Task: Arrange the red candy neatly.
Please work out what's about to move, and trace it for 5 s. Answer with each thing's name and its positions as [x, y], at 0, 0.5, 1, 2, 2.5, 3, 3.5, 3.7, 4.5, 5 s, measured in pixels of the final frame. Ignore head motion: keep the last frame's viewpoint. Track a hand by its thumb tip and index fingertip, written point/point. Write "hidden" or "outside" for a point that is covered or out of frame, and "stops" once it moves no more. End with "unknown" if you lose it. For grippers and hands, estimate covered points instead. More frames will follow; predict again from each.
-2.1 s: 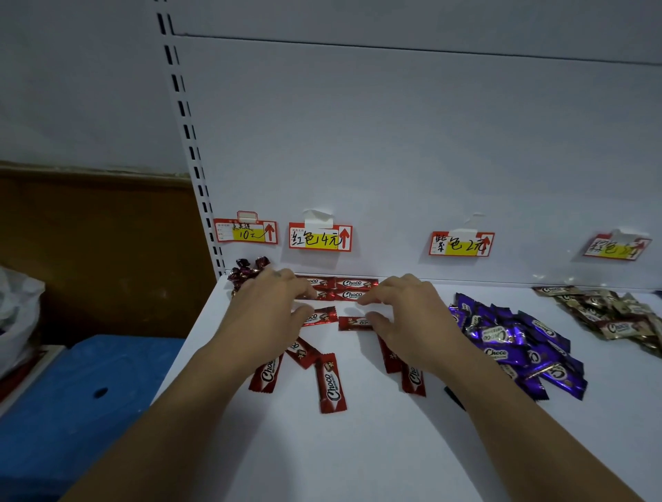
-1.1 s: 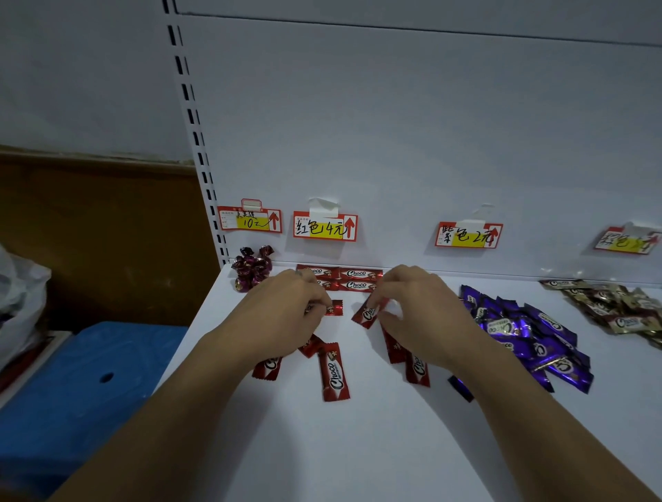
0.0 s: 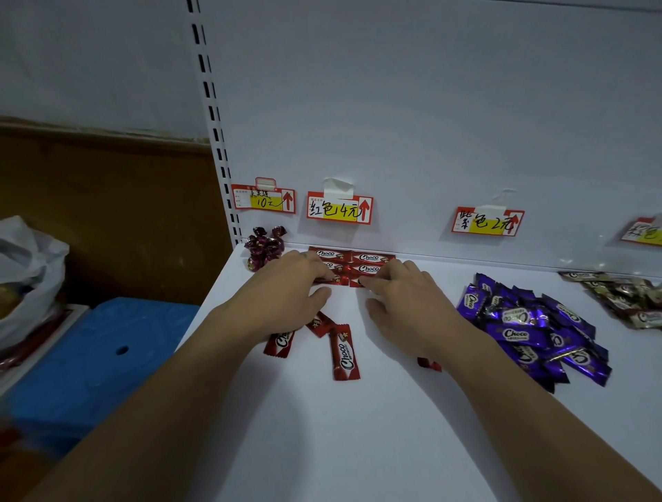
red Choco candy: [319, 323] [319, 317] [321, 308] [325, 293] [329, 295] stops
red Choco candy: hidden [402, 322] [377, 315] [368, 302] [378, 314] [373, 311] [370, 296] [368, 296] [375, 296] [375, 296]
red Choco candy: [281, 338] [281, 338] [281, 338] [281, 338] [281, 338] [281, 338] [281, 338] [281, 338] [278, 330] [332, 317]
red Choco candy: [344, 352] [344, 352] [344, 352] [344, 352] [344, 352] [344, 352] [344, 352] [344, 352] [347, 352] [375, 329]
left hand: [332, 285]/[338, 265] [337, 329]/[355, 307] [322, 311]/[333, 292] [318, 294]/[331, 283] [316, 292]/[340, 288] [328, 291]/[340, 286] [332, 292]/[340, 283] [333, 293]/[339, 285] [287, 343]/[294, 307] [327, 323]/[342, 319]
right hand: [365, 291]/[356, 265] [398, 327]/[396, 298] [365, 318]/[362, 309] [369, 307]/[364, 295] [374, 314]/[364, 299] [384, 307]/[359, 301] [370, 291]/[358, 283] [369, 290]/[358, 279] [343, 361]/[322, 332] [378, 318]/[371, 317]

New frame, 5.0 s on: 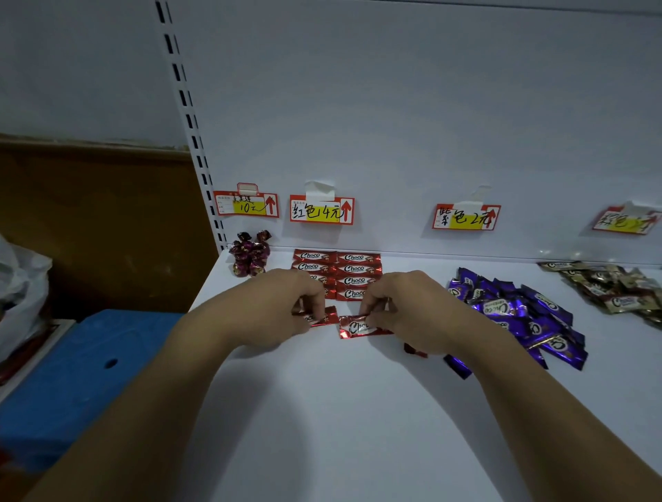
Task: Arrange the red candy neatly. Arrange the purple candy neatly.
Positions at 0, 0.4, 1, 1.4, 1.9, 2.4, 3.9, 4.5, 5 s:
red Choco candy: [319, 317] [321, 310] [316, 306] [315, 305] stops
red Choco candy: [362, 326] [363, 318] [356, 305] [361, 307] stops
red Choco candy: [415, 350] [415, 350] [415, 350] [416, 331] [369, 319] [309, 334] [313, 324] [298, 320] [298, 320]
pile of purple Choco candies: [517, 318] [517, 318] [517, 318] [517, 318] [517, 318] [517, 318] [517, 318] [508, 329] [507, 333]
left hand: [314, 323]/[329, 318] [316, 308]/[325, 299] [308, 301]/[319, 294] [365, 311]/[371, 305] [374, 317]/[378, 303] [309, 315]/[323, 308] [314, 336]/[327, 304] [484, 315]/[472, 283] [523, 333]/[494, 289]
right hand: [365, 315]/[357, 315] [362, 313]/[354, 307] [357, 301]/[348, 298] [416, 336]/[403, 302] [385, 309]/[376, 311] [341, 376]/[349, 330] [356, 369]/[371, 310] [512, 300]/[506, 279] [487, 306]/[476, 284]

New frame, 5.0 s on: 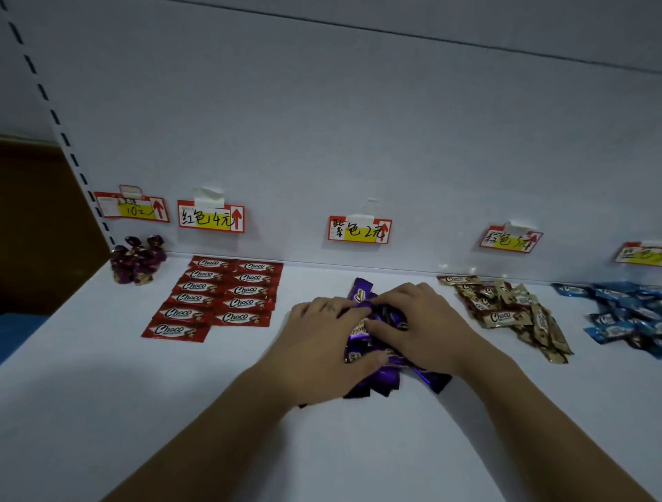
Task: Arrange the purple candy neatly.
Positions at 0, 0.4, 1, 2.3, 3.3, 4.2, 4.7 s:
pile of purple Choco candies: [374, 347] [370, 366] [369, 382] stops
purple Choco candy: hidden hidden [351, 317] [345, 298] [353, 309] [351, 301] [351, 292]
purple Choco candy: hidden hidden [383, 324] [385, 297] [387, 301] [396, 303] [389, 292]
left hand: [386, 346]/[375, 302] [369, 331]/[363, 291] [356, 310]/[348, 318] [347, 304]/[349, 294] [347, 301]/[364, 287] [343, 304]/[357, 284] [343, 304]/[356, 280]
right hand: [365, 319]/[365, 296] [379, 308]/[369, 292] [377, 328]/[372, 313] [401, 297]/[397, 293] [394, 294]/[377, 293] [417, 286]/[399, 282] [404, 291]/[382, 279]

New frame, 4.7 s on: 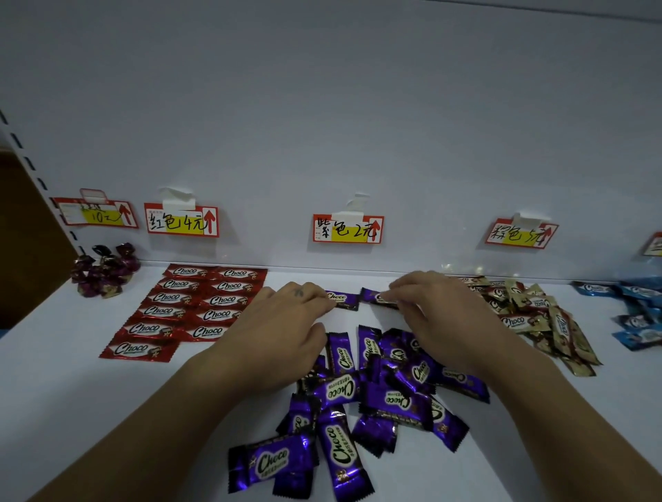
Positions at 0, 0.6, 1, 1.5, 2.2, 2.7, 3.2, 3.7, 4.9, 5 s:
purple Choco candy: [337, 299] [333, 281] stops
purple Choco candy: [383, 298] [374, 278] stops
purple Choco candy: [342, 354] [342, 354] [342, 354] [342, 354] [337, 354] [328, 321] [321, 314] [327, 328] [331, 311] [327, 313]
purple Choco candy: [370, 348] [370, 348] [370, 348] [370, 348] [374, 348] [384, 313] [386, 308] [390, 308] [384, 298] [388, 301]
left hand: [328, 313]/[344, 286] [335, 304]/[336, 270] [335, 302]/[336, 269] [336, 305]/[352, 298] [343, 348]/[368, 326] [326, 312]/[334, 300] [326, 305]/[339, 302] [326, 309]/[345, 294] [329, 292]/[341, 280] [324, 293]/[337, 279]
right hand: [399, 297]/[374, 283] [385, 296]/[371, 284] [374, 296]/[366, 280] [390, 296]/[376, 281] [377, 327]/[380, 329] [396, 303]/[389, 302] [398, 297]/[387, 300] [403, 294]/[389, 299] [390, 292]/[383, 294] [391, 287]/[394, 303]

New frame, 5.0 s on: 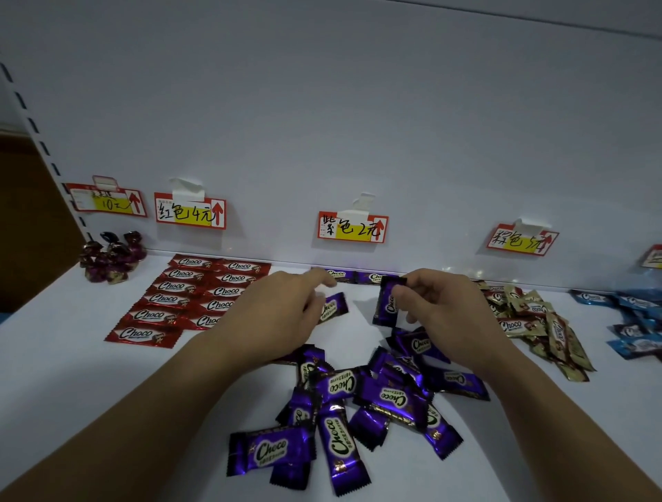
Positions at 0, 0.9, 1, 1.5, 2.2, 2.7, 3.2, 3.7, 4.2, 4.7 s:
purple Choco candy: [329, 308] [333, 314] [332, 317] [325, 313] [329, 314] [327, 311] [332, 307] [338, 293] [335, 286] [334, 288]
purple Choco candy: [390, 300] [387, 306] [389, 313] [385, 312] [377, 311] [373, 309] [381, 311] [376, 300] [375, 290] [379, 292]
left hand: [327, 288]/[341, 276] [329, 317]/[343, 304] [322, 311]/[341, 303] [324, 314]/[336, 285] [329, 317]/[343, 302] [331, 317]/[347, 268] [335, 313]/[348, 279] [335, 308]/[349, 281] [334, 306]/[346, 275] [333, 304]/[346, 284]
right hand: [393, 286]/[396, 301] [397, 283]/[393, 302] [392, 287]/[393, 300] [401, 307]/[389, 298] [390, 311]/[371, 306] [371, 310]/[372, 306] [397, 302]/[372, 299] [385, 307]/[360, 281] [379, 303]/[377, 252] [394, 306]/[377, 297]

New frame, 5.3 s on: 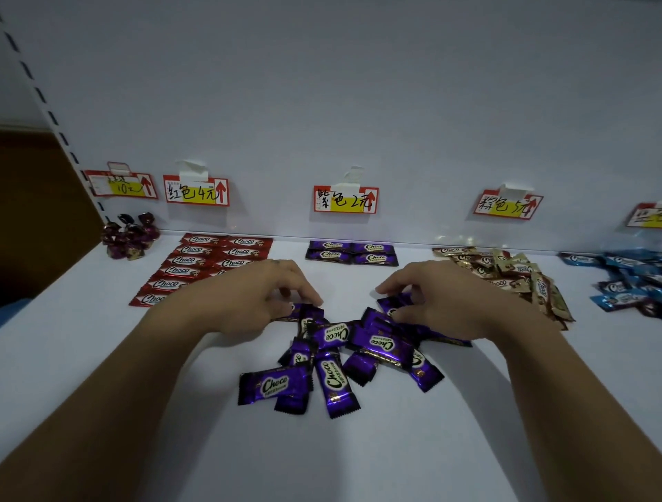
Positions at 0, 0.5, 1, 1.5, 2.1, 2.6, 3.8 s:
purple Choco candy: [295, 312] [286, 314] [293, 281] [315, 273] [328, 280] stops
purple Choco candy: [395, 304] [395, 295] [377, 274] [371, 267] [378, 269] [391, 282] [367, 260]
left hand: [295, 304]/[329, 303] [301, 297]/[321, 290] [301, 258]/[308, 259] [311, 259]/[318, 266] [314, 276]/[320, 257] [325, 279]/[337, 280] [334, 259]/[347, 243]
right hand: [388, 309]/[370, 285] [383, 278]/[382, 280] [383, 258]/[379, 246] [392, 257]/[377, 250] [386, 262]/[376, 258] [396, 266]/[400, 272] [386, 250]/[377, 255]

